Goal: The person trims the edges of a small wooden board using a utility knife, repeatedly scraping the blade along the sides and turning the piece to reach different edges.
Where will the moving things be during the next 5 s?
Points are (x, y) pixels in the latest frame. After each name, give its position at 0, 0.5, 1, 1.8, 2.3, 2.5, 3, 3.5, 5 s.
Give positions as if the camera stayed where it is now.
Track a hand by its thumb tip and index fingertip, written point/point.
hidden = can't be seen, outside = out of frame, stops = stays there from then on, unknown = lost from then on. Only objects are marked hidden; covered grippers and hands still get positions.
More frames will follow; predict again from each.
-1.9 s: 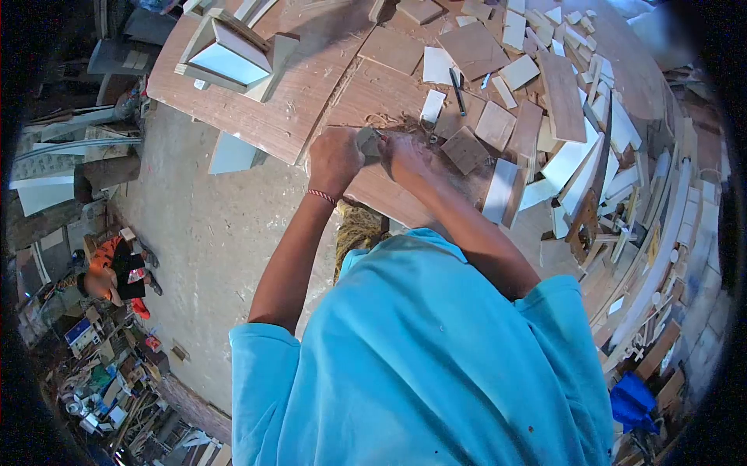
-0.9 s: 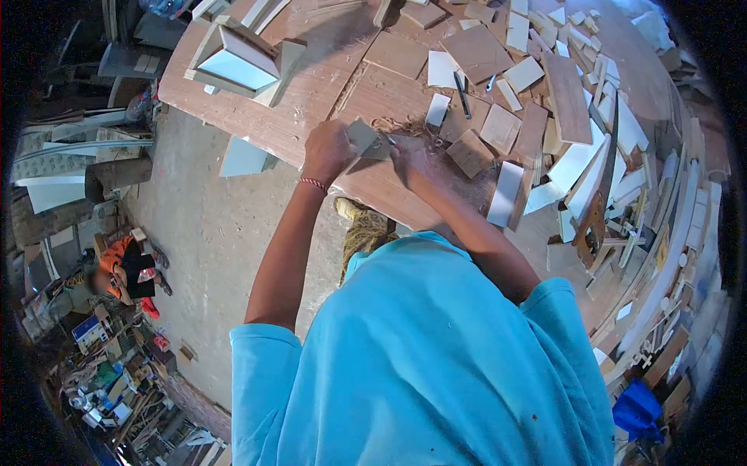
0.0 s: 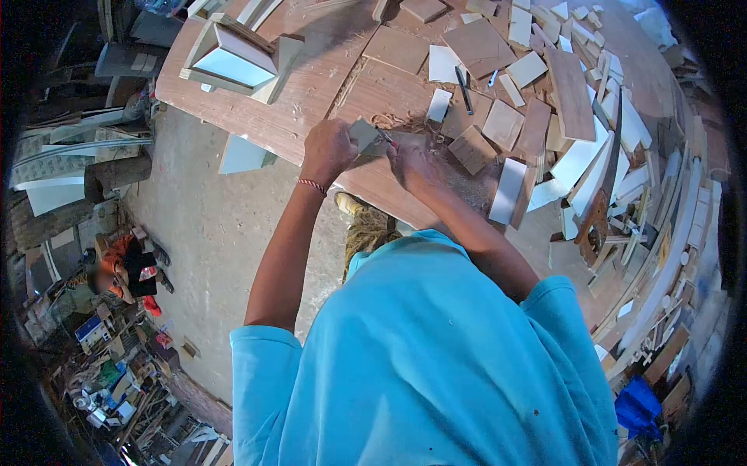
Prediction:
small wooden board assembly with square top: (363, 137) (364, 139) (366, 140) (365, 140) (368, 172) (365, 184) (361, 185) (356, 167) (361, 159)
red utility knife: (388, 140) (388, 140) (384, 137) (389, 141) (393, 140) (426, 183) (407, 158) (401, 150) (386, 136)
left hand: (355, 143)/(347, 136) (354, 143)/(348, 137) (357, 144)/(355, 135) (356, 145)/(347, 140) (368, 192)/(373, 175) (370, 206)/(368, 183) (372, 198)/(367, 179) (365, 178)/(363, 177) (370, 172)/(369, 172)
right hand: (389, 153)/(396, 155) (390, 145)/(395, 149) (383, 151)/(386, 141) (395, 151)/(400, 156) (390, 143)/(396, 150) (394, 142)/(403, 160) (417, 175)/(406, 154) (393, 148)/(414, 161) (380, 134)/(407, 148)

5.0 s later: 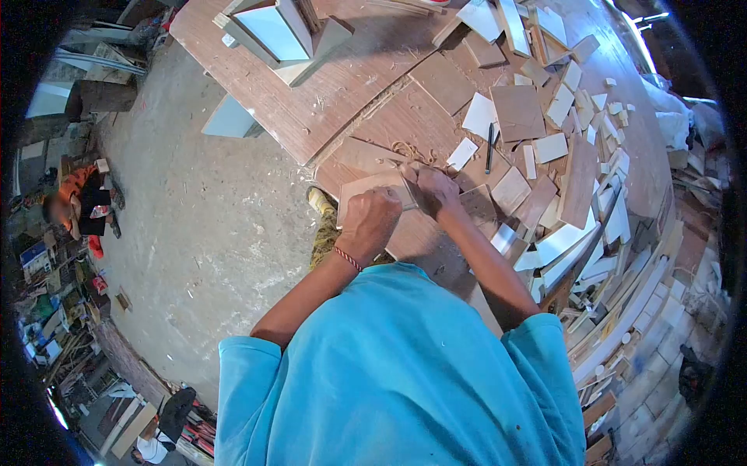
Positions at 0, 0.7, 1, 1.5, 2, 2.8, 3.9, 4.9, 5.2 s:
small wooden board assembly with square top: (381, 190) (383, 188) (375, 193) (350, 211) (362, 220) (293, 225) (345, 196) (340, 182) (340, 182)
red utility knife: (406, 169) (410, 179) (435, 185) (415, 180) (432, 148) (384, 235) (399, 205) (385, 202) (384, 201)
left hand: (386, 207)/(385, 206) (382, 205)/(384, 201) (372, 213)/(376, 204) (346, 249)/(352, 230) (358, 266)/(365, 248) (272, 259)/(278, 244) (345, 225)/(349, 206) (343, 200)/(347, 188) (343, 202)/(346, 187)
right hand: (403, 167)/(419, 186) (412, 176)/(420, 190) (417, 188)/(428, 181) (422, 188)/(426, 177) (432, 160)/(440, 155) (382, 243)/(389, 240) (403, 207)/(402, 206) (384, 193)/(389, 221) (383, 196)/(390, 218)

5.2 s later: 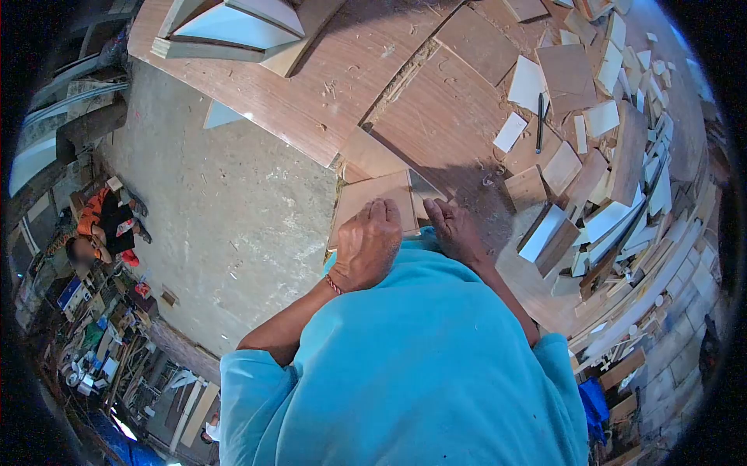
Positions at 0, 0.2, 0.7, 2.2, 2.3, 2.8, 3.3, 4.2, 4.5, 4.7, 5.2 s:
red utility knife: (428, 204) (425, 198) (428, 202) (423, 193) (422, 190) (421, 189) (420, 189) (422, 194) (430, 204) (427, 197) (428, 198)
left hand: (385, 224)/(386, 206) (386, 224)/(386, 205) (386, 220)/(386, 205) (387, 222)/(388, 215) (387, 221)/(388, 215) (387, 221)/(387, 212) (387, 222)/(387, 213) (388, 237)/(388, 212) (388, 229)/(386, 207) (389, 227)/(386, 207) (393, 240)/(390, 212)
right hand: (428, 202)/(437, 219) (426, 200)/(434, 216) (429, 199)/(433, 223) (424, 194)/(430, 213) (423, 191)/(427, 209) (420, 190)/(423, 206) (417, 197)/(424, 207) (431, 186)/(431, 206) (430, 204)/(428, 214) (428, 198)/(430, 207) (432, 193)/(429, 207)

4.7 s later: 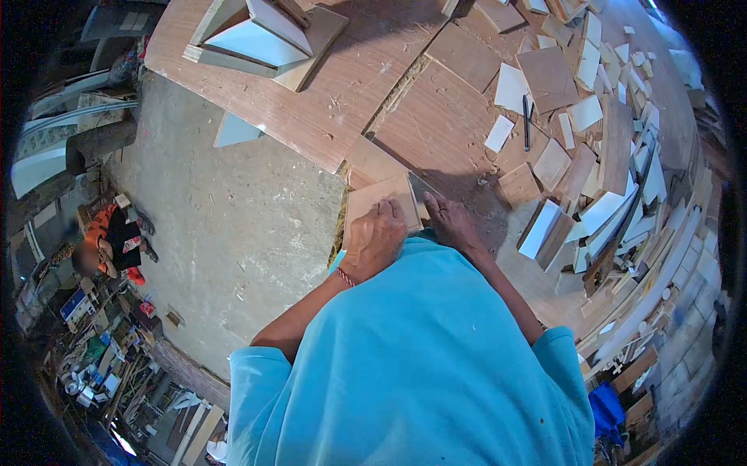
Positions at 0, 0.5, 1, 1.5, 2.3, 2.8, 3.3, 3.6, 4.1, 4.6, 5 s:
small wooden board assembly with square top: (383, 204) (382, 211) (380, 216) (380, 219) (386, 200) (386, 194) stops
red utility knife: (426, 197) (427, 196) (432, 199) (435, 202) (421, 204) (420, 198) (413, 183) (420, 194) (417, 192) stops
left hand: (392, 221)/(388, 202) (396, 236)/(393, 210) (398, 239)/(390, 213) (394, 239)/(391, 213) (385, 217)/(384, 207) (380, 207)/(382, 204) stops
right hand: (427, 196)/(430, 208) (430, 190)/(429, 206) (433, 195)/(439, 196) (436, 191)/(436, 198) (423, 203)/(424, 217) (421, 198)/(423, 212) (415, 183)/(419, 199) (424, 198)/(420, 206) (417, 192)/(419, 205) stops

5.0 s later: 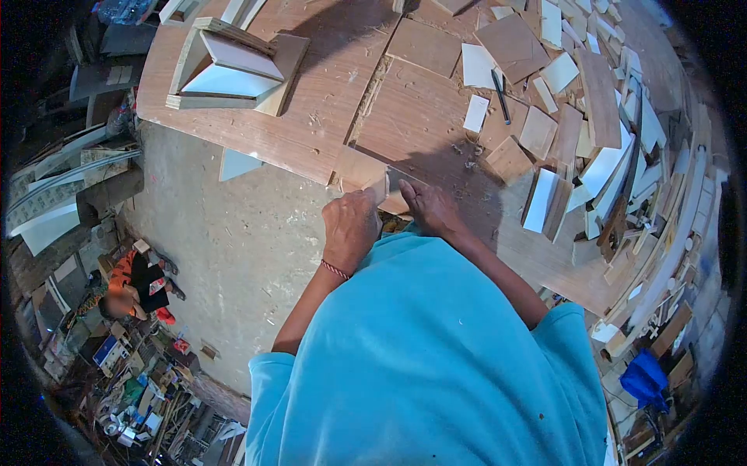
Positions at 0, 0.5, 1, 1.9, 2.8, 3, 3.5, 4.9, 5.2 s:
small wooden board assembly with square top: (372, 193) (372, 190) (372, 191) (372, 192) (366, 209) (364, 211) (346, 221) (362, 213) (359, 208)
red utility knife: (400, 185) (402, 184) (402, 184) (404, 185) (398, 180) (400, 179) (419, 213) (435, 203) (423, 209)
left hand: (368, 207)/(370, 205) (368, 208)/(370, 205) (369, 205)/(371, 203) (372, 214)/(373, 201) (375, 227)/(372, 207) (373, 230)/(370, 207) (364, 246)/(361, 219) (327, 250)/(326, 227) (329, 246)/(328, 226)
right hand: (402, 184)/(409, 196) (404, 182)/(408, 195) (401, 182)/(409, 199) (404, 182)/(416, 195) (396, 181)/(412, 186) (400, 178)/(415, 186) (415, 164)/(396, 191) (411, 189)/(417, 178) (397, 207)/(401, 197)

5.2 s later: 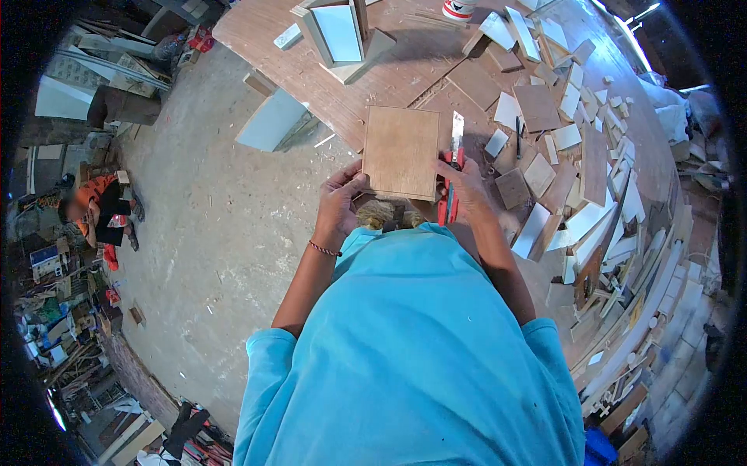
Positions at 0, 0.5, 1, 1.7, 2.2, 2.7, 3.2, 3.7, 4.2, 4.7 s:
small wooden board assembly with square top: (402, 153) (391, 164) (399, 172) (399, 161) (399, 152) (400, 156) (396, 157) (399, 158) (410, 164) (547, 181)
red utility knife: (452, 172) (440, 177) (433, 189) (433, 182) (430, 172) (425, 167) (431, 172) (427, 174) (463, 202) (573, 190)
left hand: (361, 174)/(365, 162) (393, 193)/(403, 162) (393, 195)/(401, 169) (401, 174)/(403, 167) (401, 166)/(400, 161) (404, 169)/(401, 164) (400, 168)/(399, 162) (400, 170)/(400, 166) (402, 172)/(404, 167) (545, 179)/(541, 179)
right hand: (434, 160)/(436, 160) (420, 165)/(424, 165) (436, 181)/(435, 187) (436, 169)/(434, 190) (431, 164)/(431, 184) (428, 161)/(427, 177) (432, 166)/(436, 186) (427, 169)/(430, 185) (449, 192)/(458, 183) (563, 183)/(572, 190)

